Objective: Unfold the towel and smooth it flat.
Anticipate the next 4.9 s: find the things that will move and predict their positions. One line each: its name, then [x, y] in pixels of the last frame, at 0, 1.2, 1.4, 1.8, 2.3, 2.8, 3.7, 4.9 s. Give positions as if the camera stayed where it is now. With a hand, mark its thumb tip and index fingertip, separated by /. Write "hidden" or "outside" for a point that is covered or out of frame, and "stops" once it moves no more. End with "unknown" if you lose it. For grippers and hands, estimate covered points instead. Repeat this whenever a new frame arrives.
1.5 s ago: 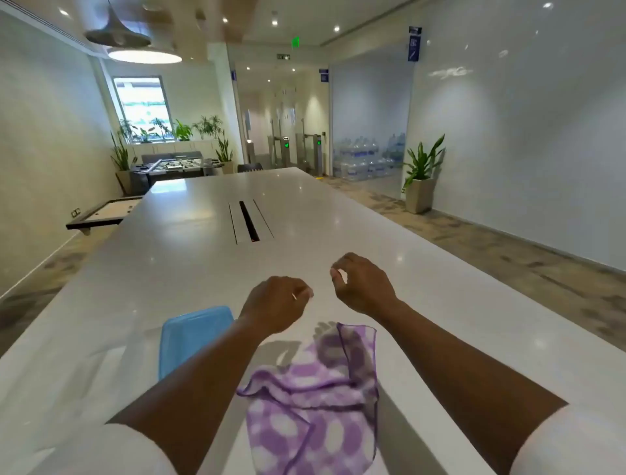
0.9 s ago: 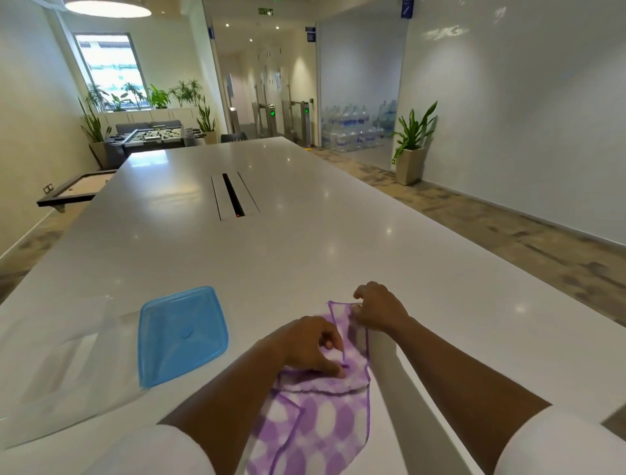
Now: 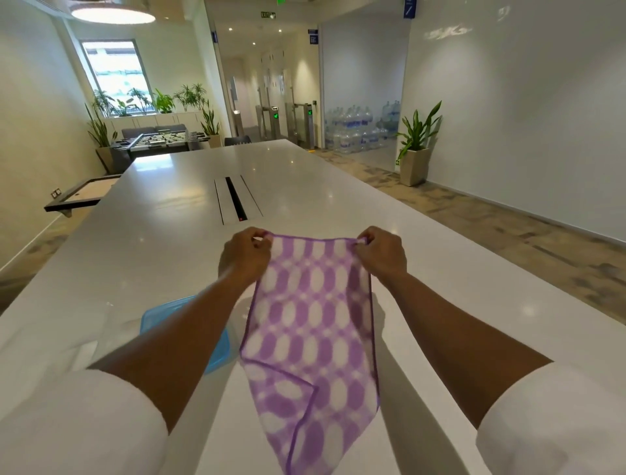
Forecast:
purple and white patterned towel: [311, 343] [300, 286] [298, 283] [300, 272] [310, 276] [307, 281] [267, 258] [283, 271]
left hand: [268, 234]/[269, 235] [292, 213]/[290, 212] [274, 203]/[272, 206] [298, 296]/[293, 297] [310, 303]/[302, 299] [315, 304]/[307, 299] [261, 184]/[261, 185] [287, 180]/[293, 183]
right hand: [360, 242]/[357, 242] [280, 235]/[289, 216] [288, 212]/[286, 210] [301, 193]/[298, 189] [321, 207]/[320, 209] [322, 217]/[310, 209] [314, 207]/[303, 198] [287, 183]/[290, 183]

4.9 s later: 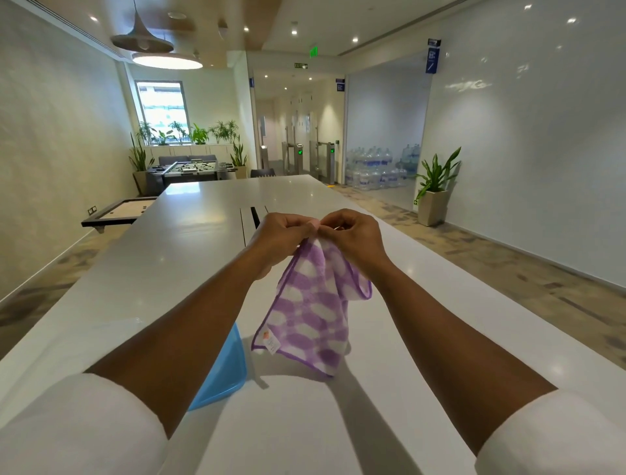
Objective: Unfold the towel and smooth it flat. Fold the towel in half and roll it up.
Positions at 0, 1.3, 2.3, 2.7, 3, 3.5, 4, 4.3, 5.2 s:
purple and white patterned towel: [310, 304] [312, 281] [311, 358] [313, 324] [312, 300] [310, 287] [319, 314] [321, 344] [325, 357]
left hand: [317, 219]/[322, 223] [257, 215]/[263, 220] [265, 291]/[268, 290] [272, 276]/[266, 274] [275, 273]/[258, 256] [257, 231]/[249, 227] [262, 255]/[257, 256] [270, 278]/[269, 284] [279, 314]/[274, 301]
right hand: [317, 222]/[320, 222] [363, 227]/[361, 227] [356, 298]/[355, 298] [354, 273]/[354, 271] [353, 251]/[357, 244] [358, 217]/[361, 210] [365, 239]/[364, 238] [373, 262]/[369, 263] [348, 299]/[351, 289]

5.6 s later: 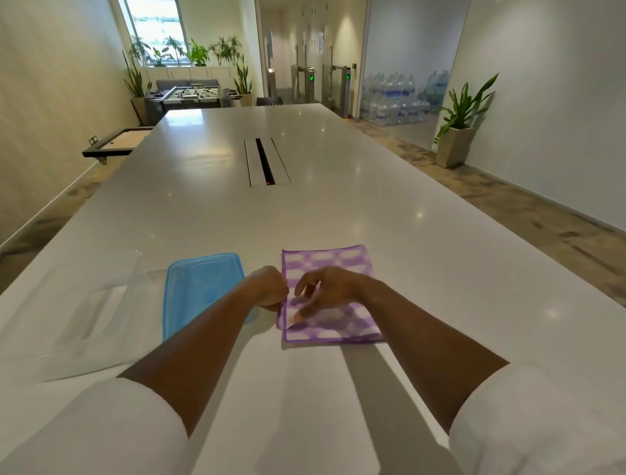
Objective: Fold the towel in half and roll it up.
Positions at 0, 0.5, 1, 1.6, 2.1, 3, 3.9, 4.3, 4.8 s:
purple and white patterned towel: [329, 296] [330, 290] [328, 297] [324, 299] [322, 303] [321, 306] stops
left hand: [282, 292]/[287, 292] [292, 300]/[287, 318] [295, 315]/[290, 333] [272, 337]/[272, 340] [277, 335]/[264, 344] [269, 342]/[248, 344] [273, 348]/[283, 335] [279, 343]/[285, 333] [266, 307]/[275, 305]
right hand: [296, 317]/[296, 296] [298, 326]/[299, 306] [312, 295]/[316, 298] [273, 334]/[274, 323] [280, 351]/[280, 335] [346, 357]/[343, 347] [377, 356]/[362, 349] [378, 349]/[366, 344] [381, 293]/[369, 291]

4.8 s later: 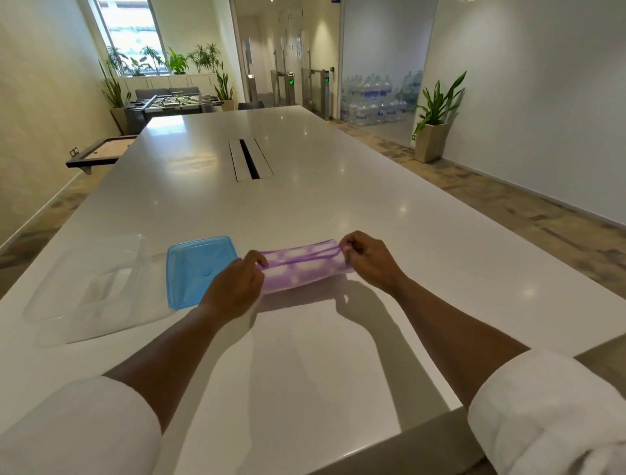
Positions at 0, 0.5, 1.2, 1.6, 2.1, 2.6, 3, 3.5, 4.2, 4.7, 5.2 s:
purple and white patterned towel: [303, 266] [308, 298] [305, 293] [304, 292] [310, 287] [305, 290] [311, 291] [316, 300] [301, 270] [297, 221] [299, 279]
left hand: [256, 267]/[263, 266] [272, 285]/[272, 281] [265, 276]/[265, 269] [268, 277]/[266, 267] [316, 282]/[316, 267] [314, 289]/[315, 274] [312, 287]/[300, 266] [317, 286]/[295, 270] [291, 250]/[292, 266] [278, 227]/[276, 216] [283, 302]/[286, 286]
right hand: [350, 250]/[340, 249] [345, 264]/[346, 264] [345, 260]/[343, 258] [339, 257]/[338, 255] [348, 256]/[347, 258] [306, 269]/[305, 266] [320, 269]/[334, 255] [331, 272]/[343, 279] [316, 233]/[317, 239] [315, 239]/[312, 220] [323, 285]/[320, 285]

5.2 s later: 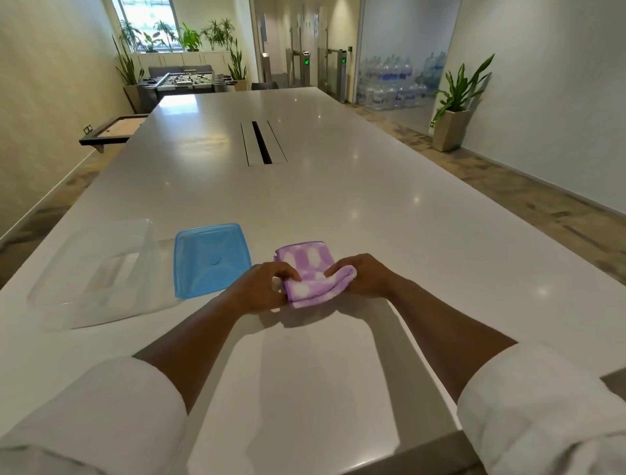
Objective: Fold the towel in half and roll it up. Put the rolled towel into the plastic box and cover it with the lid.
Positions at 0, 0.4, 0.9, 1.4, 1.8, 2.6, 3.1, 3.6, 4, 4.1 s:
purple and white patterned towel: [311, 274] [311, 267] [307, 262] [307, 258] [316, 260] [302, 258] [307, 260] [298, 249] [229, 220] [198, 217]
left hand: [293, 297]/[298, 280] [297, 259]/[286, 285] [291, 257]/[284, 259] [311, 250]/[306, 238] [315, 260]/[319, 247] [317, 277]/[301, 246] [325, 289]/[308, 249] [313, 271]/[303, 253] [248, 226]/[245, 230] [228, 221]/[226, 225]
right hand: [336, 282]/[333, 280] [326, 258]/[331, 273] [325, 246]/[341, 265] [323, 243]/[330, 263] [329, 249]/[334, 258] [311, 255]/[317, 242] [307, 256]/[313, 255] [298, 252]/[295, 243] [262, 220]/[254, 215] [242, 217]/[236, 211]

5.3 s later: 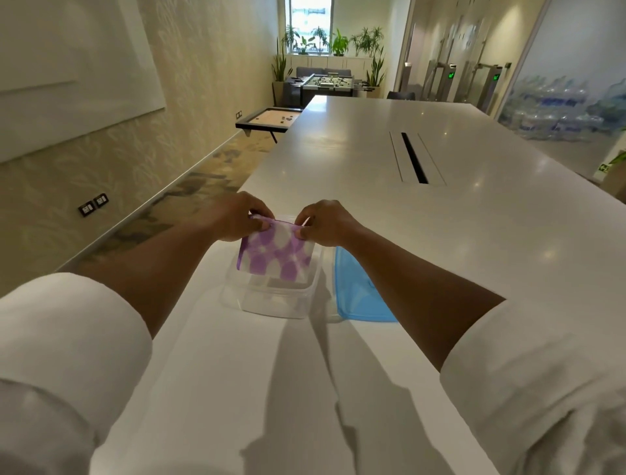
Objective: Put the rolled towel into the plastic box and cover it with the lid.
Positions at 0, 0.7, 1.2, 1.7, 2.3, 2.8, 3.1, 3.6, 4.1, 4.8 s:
purple and white patterned towel: [276, 249] [269, 276] [302, 283] stops
blue plastic lid: [366, 286] [366, 286] [366, 286] [366, 286] [377, 281] [373, 250] [370, 228] [322, 225] [283, 238] [277, 247]
left hand: [267, 221]/[271, 219] [271, 259]/[276, 249] [283, 248]/[285, 249] [357, 230]/[360, 233] [375, 278]/[355, 274] [400, 212]/[384, 240] [358, 216]/[363, 214] [301, 200]/[303, 210] [253, 214]/[246, 238] [247, 224]/[246, 239]
right hand: [298, 232]/[296, 226] [297, 256]/[295, 248] [312, 229]/[302, 229] [387, 231]/[383, 232] [400, 279]/[402, 281] [396, 212]/[384, 229] [390, 216]/[385, 219] [360, 225]/[360, 230] [321, 229]/[325, 233] [316, 232]/[326, 230]

